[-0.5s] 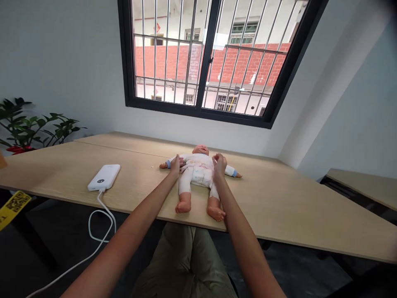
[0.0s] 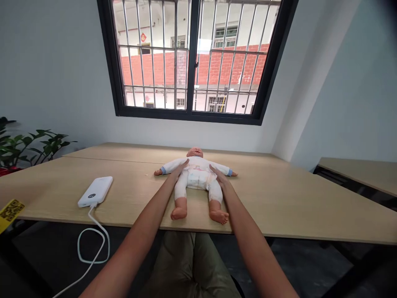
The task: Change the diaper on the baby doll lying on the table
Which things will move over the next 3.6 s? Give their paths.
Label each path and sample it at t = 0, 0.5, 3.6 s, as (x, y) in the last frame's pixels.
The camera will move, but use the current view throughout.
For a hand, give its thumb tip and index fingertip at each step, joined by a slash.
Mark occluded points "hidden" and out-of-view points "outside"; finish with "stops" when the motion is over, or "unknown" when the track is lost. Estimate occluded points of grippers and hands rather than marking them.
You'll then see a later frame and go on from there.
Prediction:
white diaper with orange print: (198, 178) (199, 175) (194, 266)
left hand: (193, 161)/(195, 165) (197, 163)/(195, 155) (176, 275)/(171, 258)

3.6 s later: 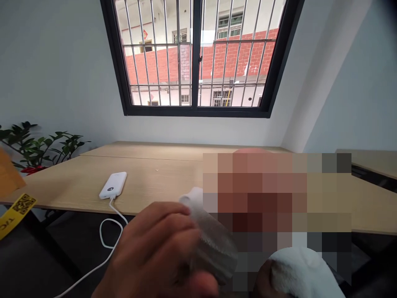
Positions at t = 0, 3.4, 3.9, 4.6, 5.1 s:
baby doll in white outfit: hidden hidden (233, 256) (230, 239) (227, 228)
white diaper with orange print: (211, 244) hidden (217, 283) (225, 279) (219, 260)

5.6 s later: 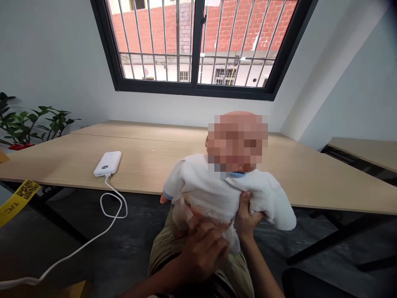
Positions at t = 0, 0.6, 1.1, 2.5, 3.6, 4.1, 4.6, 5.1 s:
baby doll in white outfit: (218, 205) (219, 208) (212, 219) (206, 136) (201, 146) stops
white diaper with orange print: (214, 230) (215, 232) (209, 250) (202, 221) stops
left hand: (227, 242)/(227, 244) (183, 206)/(179, 189) (182, 196)/(186, 187) (194, 127)/(186, 113) (193, 146)/(186, 142) (191, 147)/(184, 148) (189, 149)/(185, 152) (203, 195)/(197, 178)
right hand: (243, 191)/(246, 184) (246, 193)/(246, 190) (240, 203)/(235, 192) (230, 116)/(227, 118) unknown

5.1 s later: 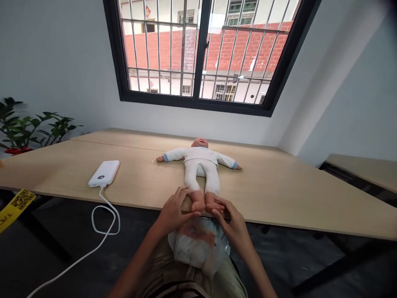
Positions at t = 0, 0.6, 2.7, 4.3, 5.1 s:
baby doll in white outfit: (200, 160) (200, 158) (200, 158) (200, 157) (206, 153)
white diaper with orange print: (198, 243) (198, 243) (217, 277) (237, 220) (211, 198)
left hand: (201, 213)/(195, 193) (193, 203)/(190, 192) outside (196, 172)/(206, 183) (211, 119)/(215, 127)
right hand: (214, 209)/(214, 199) (218, 216)/(223, 202) (214, 251)/(210, 264) (240, 190)/(238, 195) unknown

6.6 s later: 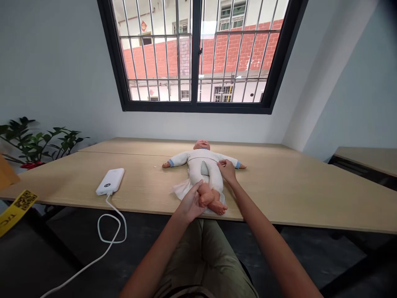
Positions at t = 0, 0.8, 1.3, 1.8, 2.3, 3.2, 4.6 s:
white diaper with orange print: (194, 190) (205, 189) (205, 189) (205, 189) (205, 189) (198, 190) (206, 169)
left hand: (203, 179)/(203, 193) (200, 213)/(199, 191) (207, 200)/(203, 194) (203, 176)/(203, 167) (193, 208)/(196, 195) (173, 198)/(179, 193) (195, 158)/(192, 162)
right hand: (219, 163)/(220, 162) (214, 208)/(210, 199) (220, 181)/(217, 175) (226, 151)/(224, 146) (232, 204)/(226, 198) (201, 217)/(200, 201) (212, 155)/(215, 159)

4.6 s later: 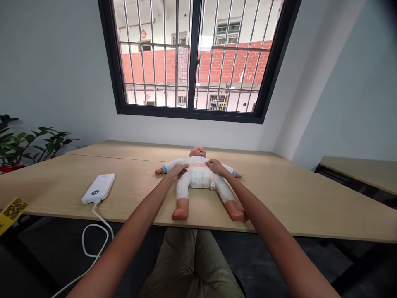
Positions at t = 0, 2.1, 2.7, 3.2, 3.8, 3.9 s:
right hand: (207, 162)/(210, 167) (213, 166)/(215, 164) (212, 165)/(214, 163) (210, 161)/(211, 162) (188, 170)/(187, 168) (187, 171)/(188, 167)

